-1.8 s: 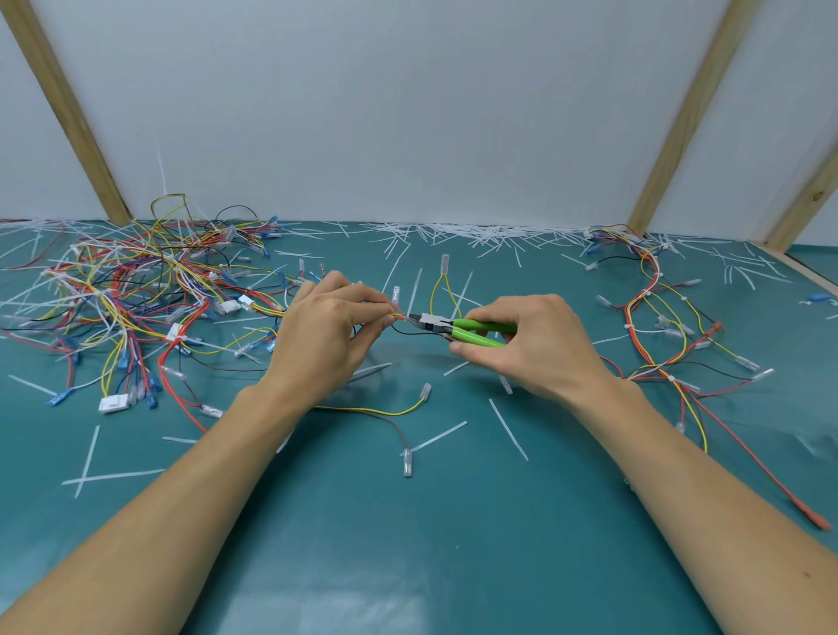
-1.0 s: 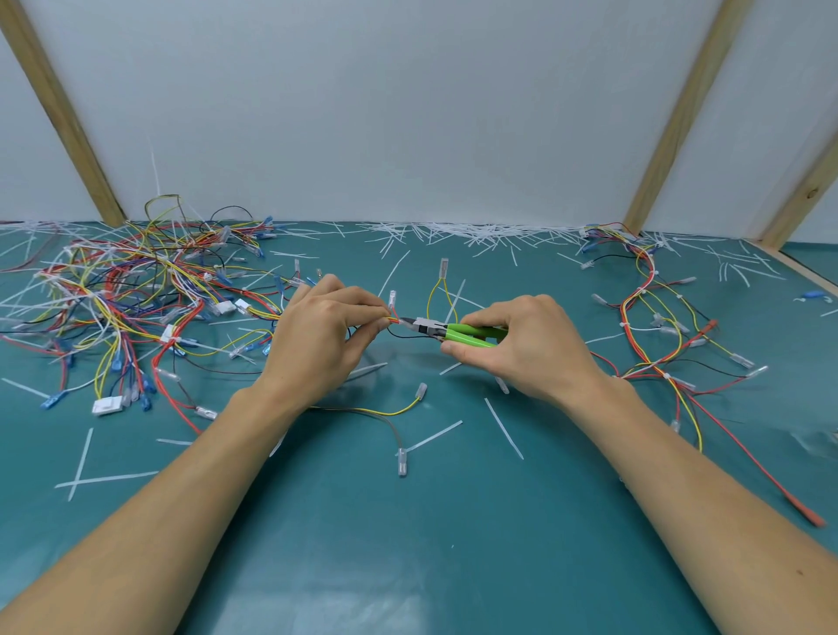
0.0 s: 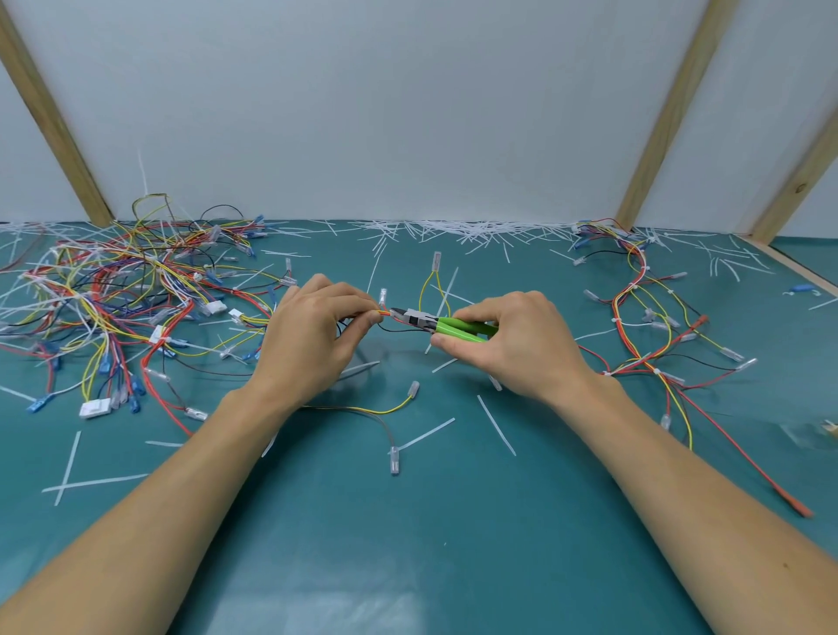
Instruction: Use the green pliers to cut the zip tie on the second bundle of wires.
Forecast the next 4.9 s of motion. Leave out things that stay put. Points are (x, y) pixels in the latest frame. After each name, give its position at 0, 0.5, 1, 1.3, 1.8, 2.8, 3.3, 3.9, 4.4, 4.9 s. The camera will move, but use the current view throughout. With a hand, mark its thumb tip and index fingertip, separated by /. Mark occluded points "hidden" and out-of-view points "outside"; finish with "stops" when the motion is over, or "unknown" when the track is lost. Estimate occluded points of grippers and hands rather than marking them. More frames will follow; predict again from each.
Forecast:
green-handled pliers: (440, 325) (472, 280) (456, 294) (455, 293) (426, 323) (440, 317) (434, 321) (440, 323) stops
red and yellow zip-tied wire bundle: (393, 316) (435, 327) (432, 320) (430, 315) (376, 298) (407, 319) (410, 321) (414, 326) stops
left hand: (376, 312)/(379, 314) (375, 310)/(376, 317) (379, 298)/(371, 282) (400, 306)/(407, 334) (379, 295)/(388, 305) (364, 283)/(373, 300) (366, 290)/(383, 301) stops
right hand: (433, 333)/(449, 330) (461, 281)/(469, 310) (445, 322)/(459, 313) (441, 320)/(456, 311) (423, 344)/(438, 319) (431, 335)/(453, 314) (422, 336)/(447, 319) (436, 336)/(458, 326) (435, 338)/(457, 331) (431, 341)/(453, 333)

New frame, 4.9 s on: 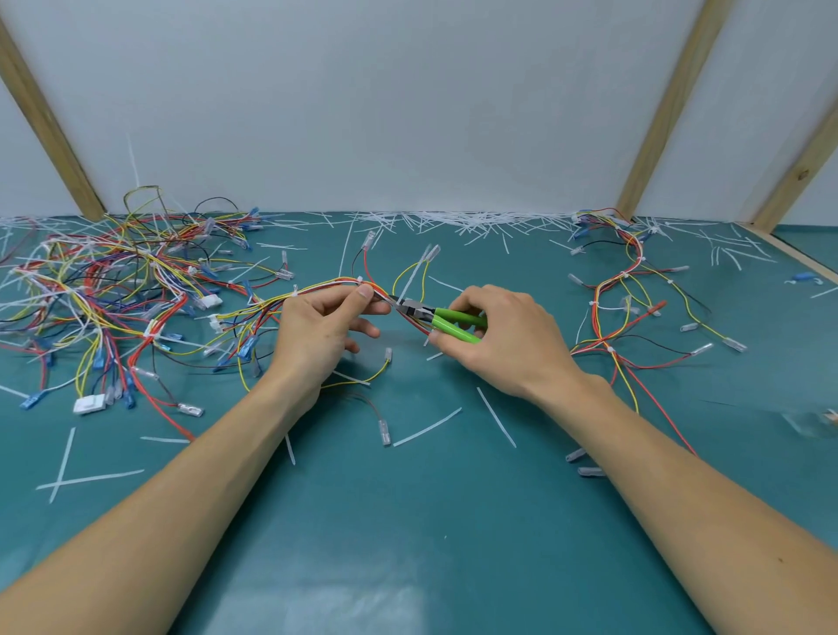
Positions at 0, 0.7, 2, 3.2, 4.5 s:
green-handled pliers: (437, 319) (437, 320) (432, 321) (471, 275) (451, 303)
red and yellow zip-tied wire bundle: (414, 322) (414, 324) (410, 322) (425, 328) (428, 348)
left hand: (366, 285)/(381, 297) (366, 287)/(381, 301) (364, 286)/(378, 302) (362, 281)/(377, 298) (381, 322)/(390, 357)
right hand: (430, 333)/(452, 325) (430, 332)/(452, 323) (426, 331)/(456, 330) (454, 279)/(472, 292) (446, 329)/(446, 322)

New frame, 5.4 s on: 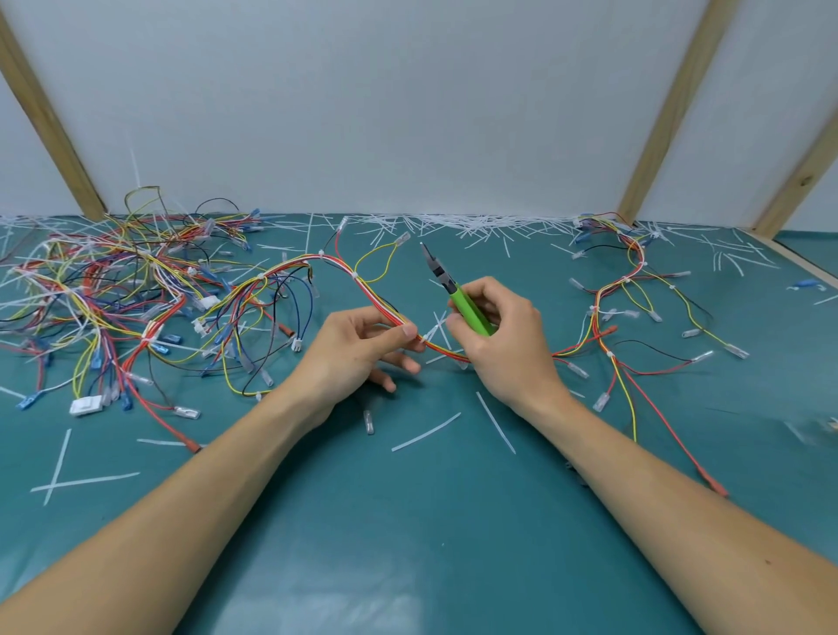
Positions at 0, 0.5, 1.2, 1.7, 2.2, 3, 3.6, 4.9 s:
green-handled pliers: (460, 297) (471, 290) (450, 302) (448, 319) (443, 325) (442, 327) (435, 330) (432, 326)
red and yellow zip-tied wire bundle: (427, 343) (409, 330) (404, 333) (400, 329) (398, 327) (404, 331) (402, 329) (403, 323)
left hand: (414, 327)/(412, 336) (382, 301)/(386, 319) (381, 305)/(381, 323) (376, 305)/(372, 314) (373, 304)/(370, 312) (381, 305)/(377, 314) (380, 309)/(376, 315) (388, 313)/(381, 317)
right hand: (450, 315)/(454, 311) (462, 309)/(464, 303) (435, 305)/(451, 319) (436, 330)/(461, 321) (432, 334)/(453, 328) (432, 328)/(436, 339) (423, 334)/(441, 346) (418, 327)/(448, 346)

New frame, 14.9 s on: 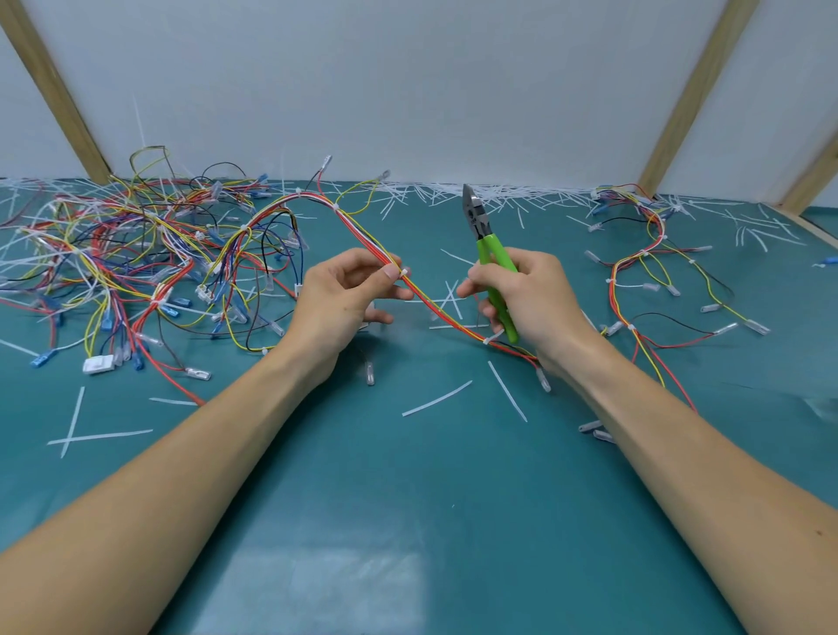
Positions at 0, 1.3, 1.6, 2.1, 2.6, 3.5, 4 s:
green-handled pliers: (491, 249) (451, 284) (459, 280) (469, 259) (477, 258) (453, 283) (450, 286)
red and yellow zip-tied wire bundle: (424, 299) (403, 297) (410, 289) (431, 289) (413, 283) (405, 277) (402, 273)
left hand: (396, 267)/(398, 268) (348, 247)/(344, 217) (360, 250)/(363, 229) (421, 274)/(425, 289) (396, 262)/(397, 282) (382, 259)/(386, 272) (381, 258)/(387, 271)
right hand: (471, 272)/(476, 281) (441, 319)/(448, 309) (437, 313)/(451, 304) (438, 300)/(451, 294) (451, 262)/(479, 274) (441, 302)/(470, 281) (438, 302)/(469, 286)

